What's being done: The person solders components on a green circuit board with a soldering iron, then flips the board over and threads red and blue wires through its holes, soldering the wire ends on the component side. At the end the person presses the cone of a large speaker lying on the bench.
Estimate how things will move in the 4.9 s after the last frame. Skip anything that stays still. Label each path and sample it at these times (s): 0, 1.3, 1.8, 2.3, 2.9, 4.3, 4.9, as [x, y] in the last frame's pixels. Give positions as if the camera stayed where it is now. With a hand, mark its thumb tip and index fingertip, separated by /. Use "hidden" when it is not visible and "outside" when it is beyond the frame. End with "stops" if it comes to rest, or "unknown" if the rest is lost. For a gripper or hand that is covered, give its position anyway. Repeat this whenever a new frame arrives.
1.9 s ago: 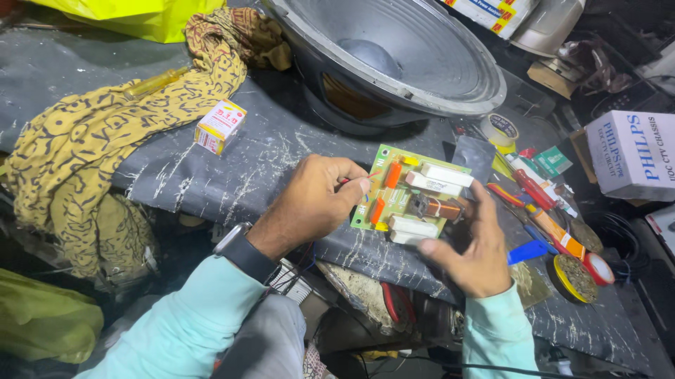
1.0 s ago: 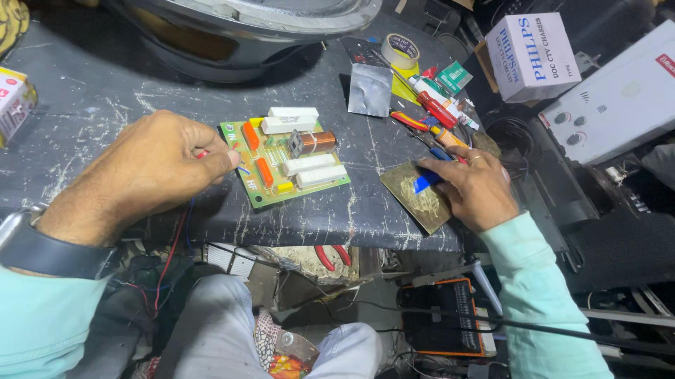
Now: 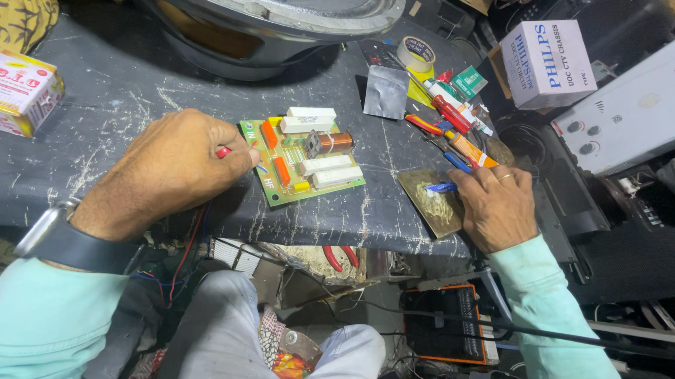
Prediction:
blue plastic pry tool: [445, 187] [482, 190] [466, 173] [485, 162] [465, 177] [487, 176] [490, 194]
left hand: [253, 153]/[234, 159] [458, 234]/[425, 147] [452, 212]/[425, 130] [453, 214]/[424, 135] [453, 217]/[423, 137] [456, 220]/[424, 139] [462, 227]/[427, 148]
right hand: [463, 192]/[454, 174] [482, 189]/[490, 181] [463, 177]/[469, 174] [492, 169]/[489, 163] [471, 182]/[472, 175] [500, 178]/[498, 169] [502, 210]/[501, 192]

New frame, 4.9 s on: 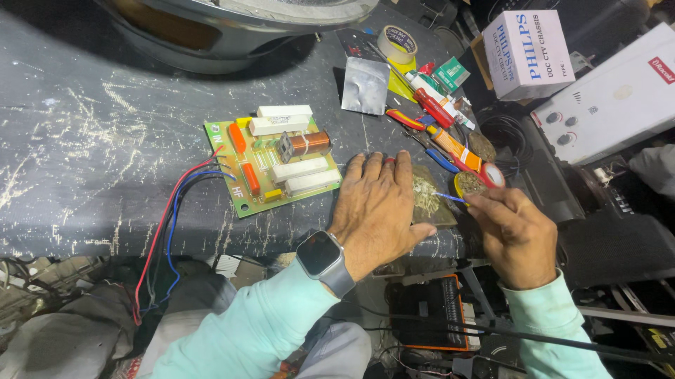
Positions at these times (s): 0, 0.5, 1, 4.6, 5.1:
blue plastic pry tool: [460, 200] [463, 214] [468, 170] hidden hidden
left hand: [433, 232]/[398, 151] [431, 231]/[399, 152] [430, 236]/[401, 159] outside outside
right hand: [474, 213]/[472, 195] [495, 237]/[474, 212] [464, 185]/[483, 164] unknown

